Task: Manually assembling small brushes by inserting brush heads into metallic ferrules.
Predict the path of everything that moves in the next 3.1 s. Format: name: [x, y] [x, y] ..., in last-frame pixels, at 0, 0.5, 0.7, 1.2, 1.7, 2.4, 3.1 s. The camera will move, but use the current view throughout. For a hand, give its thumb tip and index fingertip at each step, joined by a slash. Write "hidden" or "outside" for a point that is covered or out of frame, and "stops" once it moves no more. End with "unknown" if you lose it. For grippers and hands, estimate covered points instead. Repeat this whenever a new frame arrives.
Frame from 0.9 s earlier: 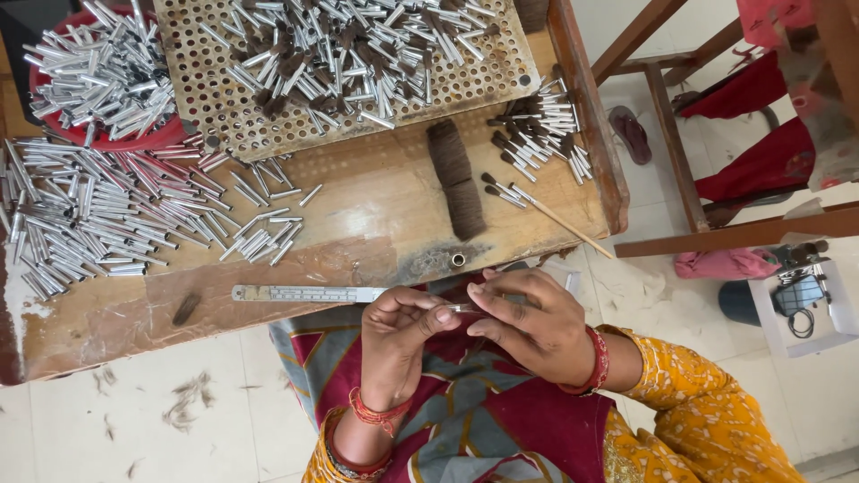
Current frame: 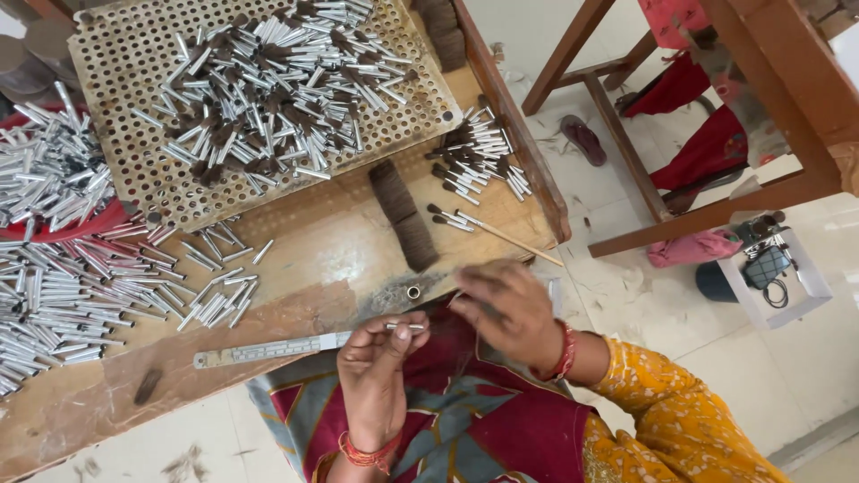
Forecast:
small metal brush ferrule: [405, 326] [372, 316] [386, 317] [401, 324] [405, 314] [425, 328] [419, 330]
thin wooden stick: [510, 237] [482, 315] [469, 322] [461, 331] [521, 228] [503, 240] [503, 240]
left hand: [409, 331]/[407, 320] [370, 320]/[367, 310] [384, 320]/[382, 311] [404, 330]/[395, 320] [408, 326]/[402, 316] [434, 338]/[426, 331] [434, 345]/[420, 332]
right hand: [452, 329]/[451, 296] [478, 313]/[455, 298] [469, 329]/[436, 321] [462, 332]/[432, 322] [499, 226]/[493, 216] [431, 328]/[432, 322] [429, 331]/[426, 325]

